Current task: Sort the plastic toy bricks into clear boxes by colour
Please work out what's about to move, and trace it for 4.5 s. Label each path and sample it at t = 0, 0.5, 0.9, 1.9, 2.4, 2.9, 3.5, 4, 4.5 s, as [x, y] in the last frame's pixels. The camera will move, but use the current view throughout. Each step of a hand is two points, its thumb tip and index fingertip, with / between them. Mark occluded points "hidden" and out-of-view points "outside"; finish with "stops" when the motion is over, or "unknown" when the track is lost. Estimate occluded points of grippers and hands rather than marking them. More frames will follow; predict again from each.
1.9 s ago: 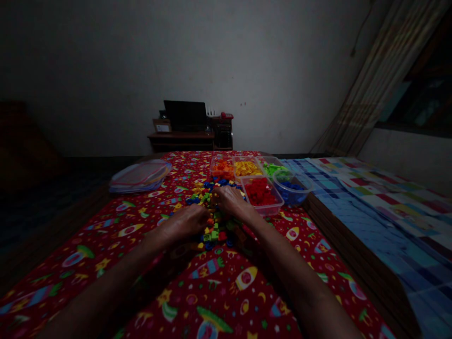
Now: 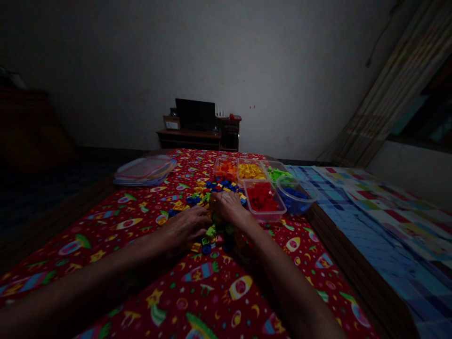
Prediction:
yellow toy brick: hidden hidden hidden hidden [210, 198] [211, 194] [249, 159] hidden hidden
left hand: [207, 228]/[210, 229] [205, 224]/[203, 225] [205, 191]/[200, 199] [199, 206]/[204, 206] [204, 199]/[206, 198] [205, 196]/[207, 191] [182, 195]/[186, 194] [181, 212]/[185, 209] [191, 216]/[198, 215]
right hand: [215, 202]/[213, 199] [215, 203]/[214, 200] [218, 203]/[216, 201] [217, 202]/[216, 196] [216, 201]/[213, 202] [206, 201]/[207, 196] [244, 158]/[247, 160] [202, 213]/[203, 212] [211, 215]/[211, 219]

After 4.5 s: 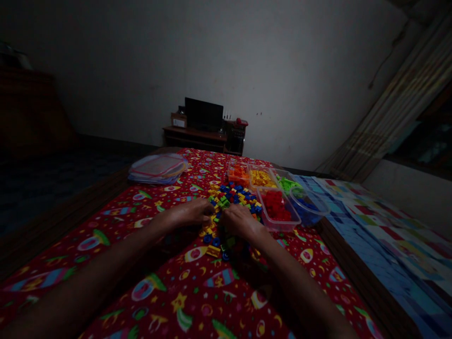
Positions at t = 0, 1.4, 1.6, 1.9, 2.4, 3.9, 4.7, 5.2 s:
yellow toy brick: hidden [245, 187] [258, 173] hidden hidden hidden hidden hidden
left hand: [208, 220]/[213, 219] [218, 207]/[218, 203] [217, 208]/[220, 205] [209, 197]/[211, 196] [206, 209]/[210, 200] unknown
right hand: [227, 220]/[226, 223] [241, 188]/[241, 195] [260, 172]/[259, 175] [249, 176]/[246, 176] [237, 202]/[230, 200] [221, 206]/[222, 205] [250, 185]/[250, 187] [268, 167]/[267, 168]

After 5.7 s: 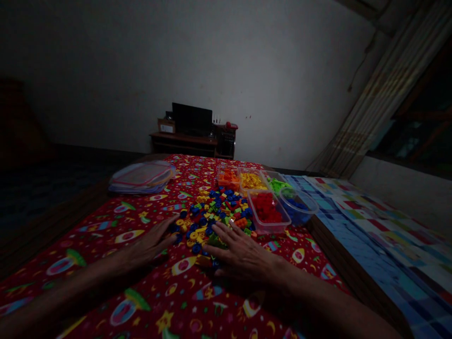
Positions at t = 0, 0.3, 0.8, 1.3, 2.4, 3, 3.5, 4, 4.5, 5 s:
pile of mixed-colour toy bricks: [213, 222] [215, 219] [221, 219] [224, 216] stops
orange toy brick: hidden hidden hidden hidden [247, 236] [251, 236] [251, 222] [239, 176] hidden hidden
left hand: [174, 237]/[180, 216] [206, 261]/[206, 222] [219, 211]/[215, 195] [243, 237]/[243, 236] [235, 171]/[235, 168] [253, 236]/[251, 232] [251, 222]/[244, 227] [243, 174]/[232, 181] [242, 167]/[238, 168] [241, 176]/[240, 176]
right hand: [214, 277]/[203, 250] [213, 256]/[206, 237] [233, 188]/[228, 188] [241, 188]/[235, 188] [257, 181]/[252, 184] [256, 180]/[251, 183] [258, 182]/[253, 186] [257, 184]/[251, 186] stops

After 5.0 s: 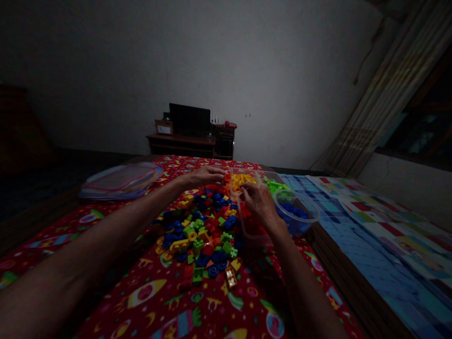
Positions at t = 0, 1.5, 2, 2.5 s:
left hand: [226, 179]/[228, 179] [208, 225]/[212, 223] [214, 210]/[213, 198] [214, 222]/[219, 218]
right hand: [243, 189]/[238, 193] [221, 219]/[213, 217] [212, 217]/[204, 208] [256, 200]/[253, 191]

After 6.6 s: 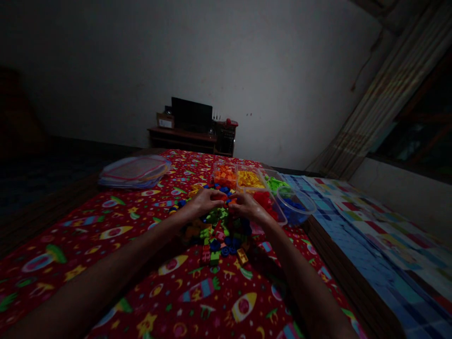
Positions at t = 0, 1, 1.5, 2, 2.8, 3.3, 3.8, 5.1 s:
left hand: [226, 203]/[227, 198] [228, 212]/[233, 200] [226, 212]/[224, 213] unknown
right hand: [227, 206]/[225, 202] [230, 196]/[224, 195] unknown

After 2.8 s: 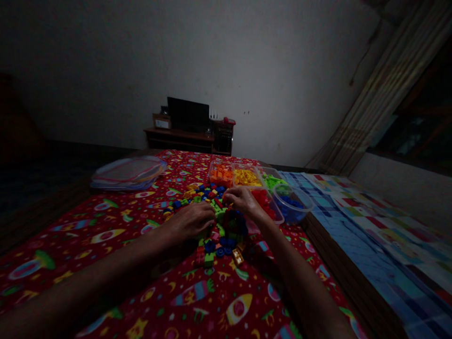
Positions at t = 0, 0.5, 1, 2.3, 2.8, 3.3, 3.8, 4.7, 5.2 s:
left hand: [214, 222]/[215, 226] [178, 193]/[185, 186] [175, 200]/[183, 193] [177, 195]/[187, 195] unknown
right hand: [226, 196]/[225, 204] [231, 186]/[228, 191] [204, 184]/[206, 188] [229, 200]/[228, 201] [221, 204]/[222, 205] [221, 202]/[218, 199] [209, 167]/[209, 164] [208, 204]/[205, 206] [216, 202]/[213, 203]

